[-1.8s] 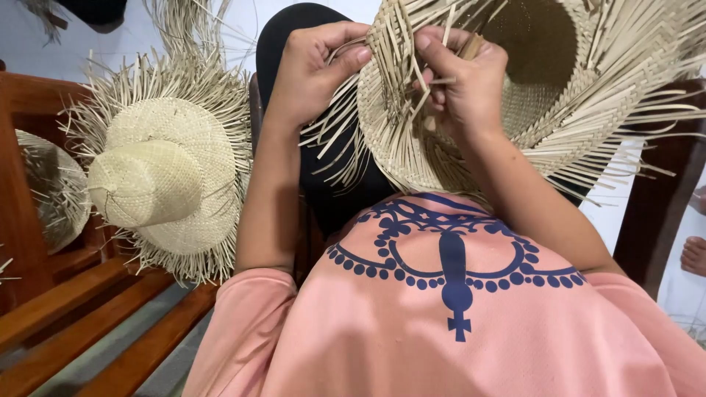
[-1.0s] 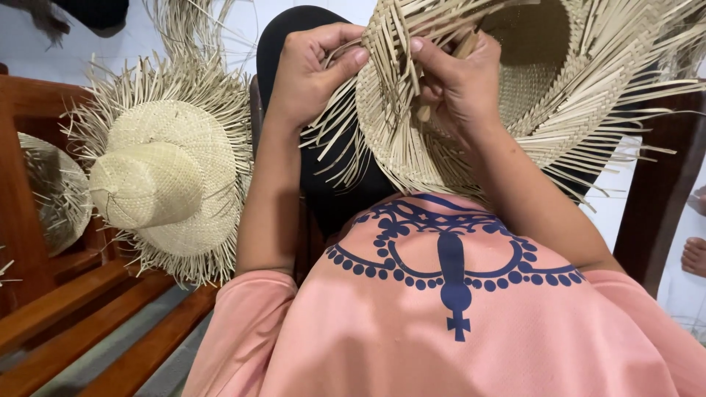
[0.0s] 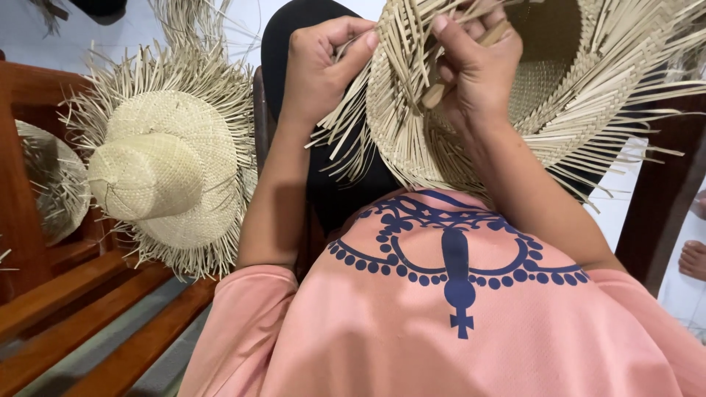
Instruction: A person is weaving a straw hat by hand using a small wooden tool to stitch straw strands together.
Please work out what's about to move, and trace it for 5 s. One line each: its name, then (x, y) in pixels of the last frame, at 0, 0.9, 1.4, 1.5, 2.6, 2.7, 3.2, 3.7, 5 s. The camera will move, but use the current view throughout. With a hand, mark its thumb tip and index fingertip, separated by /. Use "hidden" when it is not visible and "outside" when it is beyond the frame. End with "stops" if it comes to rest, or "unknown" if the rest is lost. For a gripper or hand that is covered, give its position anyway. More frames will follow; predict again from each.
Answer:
unfinished woven straw hat: (524, 61) (523, 65) (520, 62) (521, 61) (522, 65) (521, 64) (507, 61) (496, 64) (491, 71)
small wooden-handled stitching tool: (477, 51) (463, 51) (482, 22) (467, 41) (468, 37) (466, 36) (443, 90) (457, 85) (398, 101)
left hand: (376, 36)/(385, 37) (378, 42)/(384, 42) (380, 49)/(380, 43) (379, 49)/(374, 41) (380, 51)/(375, 46) (380, 50)/(375, 44) (369, 44)/(366, 58) (361, 57)/(339, 92) (367, 63)/(358, 77)
right hand: (435, 17)/(460, 16) (424, 9)/(436, 25) (431, 12)/(464, 38) (423, 15)/(449, 38) (421, 13)/(465, 41) (419, 5)/(460, 37) (396, 93)/(403, 96) (438, 97)/(449, 33) (402, 113)/(401, 90)

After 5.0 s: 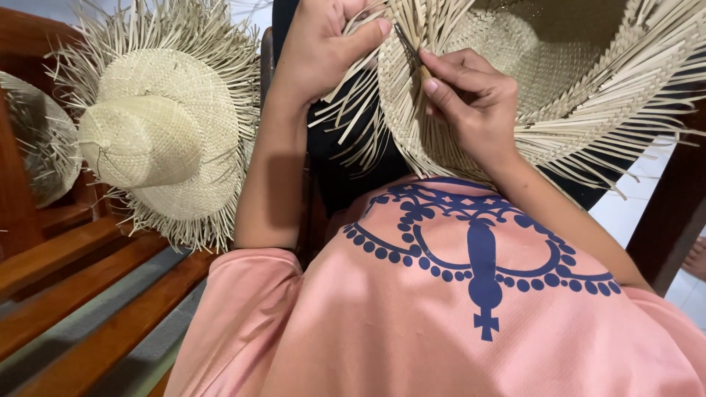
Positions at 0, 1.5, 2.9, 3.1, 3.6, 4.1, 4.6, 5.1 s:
unfinished woven straw hat: (529, 39) (533, 30) (545, 25) (544, 25) (545, 29) (543, 31) (542, 33) (536, 31)
small wooden-handled stitching tool: (421, 68) (421, 56) (420, 42) (420, 44) (424, 46) (423, 46) (421, 48) (419, 53)
left hand: (391, 22)/(380, 38) (393, 37)/(374, 53) (379, 26)/(388, 41) (381, 19)/(380, 18) (382, 16)/(382, 19) (377, 25)/(388, 18) (390, 12)/outside outside/(382, 2)
right hand: (424, 83)/(426, 56) (421, 65)/(428, 61) (418, 51)/(428, 46) (419, 55)/(430, 47) (424, 51)/(426, 48) (424, 51)/(426, 49) (416, 54)/(422, 48) (416, 58)/(427, 49)

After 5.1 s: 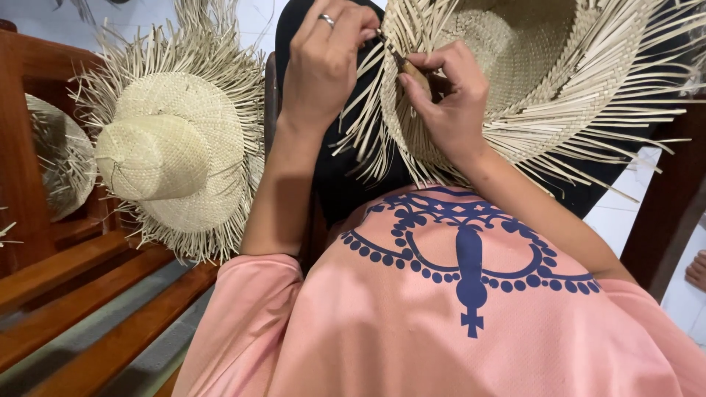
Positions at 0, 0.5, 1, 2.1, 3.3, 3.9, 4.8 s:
unfinished woven straw hat: (510, 46) (505, 49) (510, 51) (507, 55) (512, 55) (520, 55) (517, 62)
small wooden-handled stitching tool: (407, 67) (406, 67) (411, 87) (438, 111) (476, 119) (489, 112) (482, 110)
left hand: (368, 20)/(372, 22) (388, 54)/(381, 45) (389, 53)/(392, 50) (387, 52)/(385, 36) (384, 38)/(387, 31) (391, 17)/(391, 9) (386, 39)/(382, 49)
right hand: (404, 71)/(414, 63) (402, 73)/(414, 65) (418, 93)/(409, 68) (452, 132)/(440, 112) (480, 130)/(492, 129) (476, 122)/(504, 141) (466, 115)/(470, 115)

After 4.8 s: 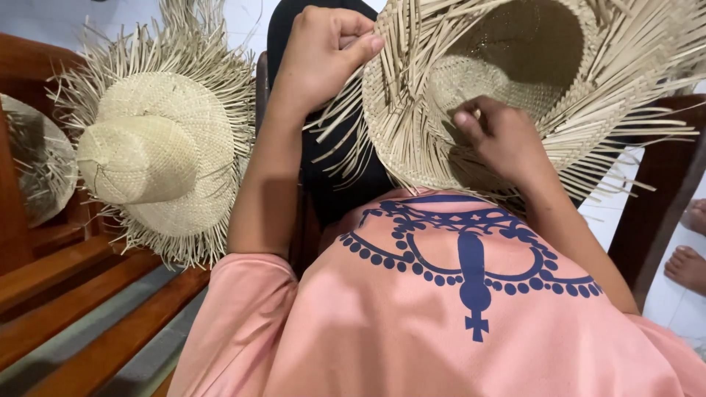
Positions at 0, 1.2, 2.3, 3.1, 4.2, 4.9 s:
small wooden-handled stitching tool: (474, 114) (407, 96) (401, 88) (399, 95) (401, 88) (407, 81)
left hand: (381, 41)/(377, 51) (372, 66)/(372, 65) (375, 54)/(375, 58) (376, 56)/(374, 60) (379, 57)/(374, 60) (385, 70)/(371, 73)
right hand: (458, 118)/(462, 118) (413, 112)/(411, 88) (403, 111)/(407, 84) (399, 116)/(404, 84) (399, 102)/(405, 75) (400, 90)/(407, 69)

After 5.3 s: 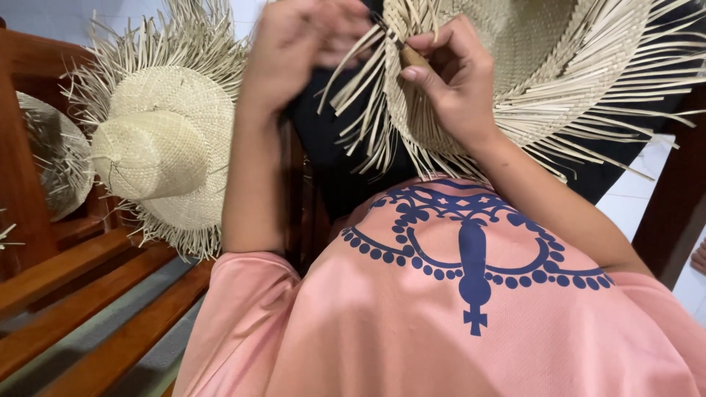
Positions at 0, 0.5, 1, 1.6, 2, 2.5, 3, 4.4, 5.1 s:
small wooden-handled stitching tool: (408, 54) (405, 59) (406, 60) (412, 61) (413, 61) (411, 60) (415, 58) (407, 65) (400, 72)
left hand: (337, 11)/(362, 14) (356, 37)/(361, 53) (372, 32)/(369, 26) (382, 31)/(369, 14) (375, 23)/(387, 12) (375, 35)/(372, 26) (372, 31)/(373, 24) (372, 20)/(382, 23) (358, 42)/(363, 43)
right hand: (401, 65)/(414, 46) (398, 70)/(415, 56) (402, 73)/(416, 58) (405, 75)/(418, 58) (408, 71)/(420, 60) (405, 71)/(418, 60) (412, 72)/(427, 55) (399, 76)/(411, 60) (396, 80)/(405, 67)

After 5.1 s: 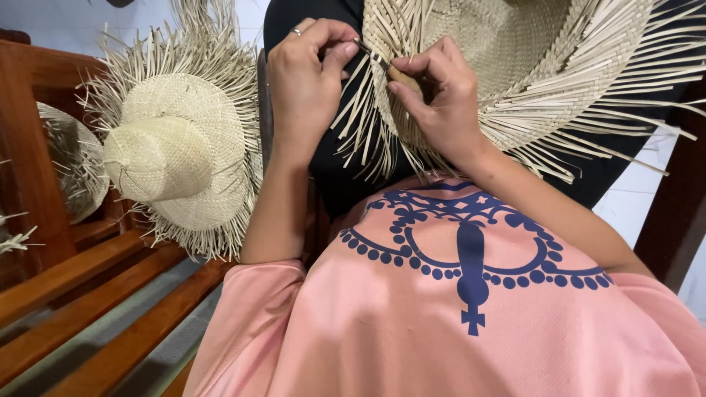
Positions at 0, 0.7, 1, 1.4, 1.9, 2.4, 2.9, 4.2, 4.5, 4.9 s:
unfinished woven straw hat: (502, 37) (503, 23) (499, 21) (493, 17) (493, 19) (489, 19) (533, 32) (515, 9) stops
small wooden-handled stitching tool: (393, 73) (395, 84) (403, 95) (424, 111) (431, 124) (474, 123) hidden (433, 24) (439, 16) (445, 20)
left hand: (348, 44)/(353, 45) (375, 64)/(378, 79) (373, 58)/(377, 62) (365, 56)/(371, 67) (364, 57)/(368, 45) (359, 57)/(372, 61) outside outside/(361, 15) outside/(374, 5) (374, 6)/(374, 15)
right hand: (390, 80)/(398, 67) (402, 93)/(398, 74) (413, 99)/(396, 73) (437, 125)/(413, 101) (442, 138)/(424, 114) (477, 116)/(452, 95) (502, 127)/(496, 121) (394, 39)/(409, 52) (396, 29)/(415, 44) (399, 32)/(416, 45)

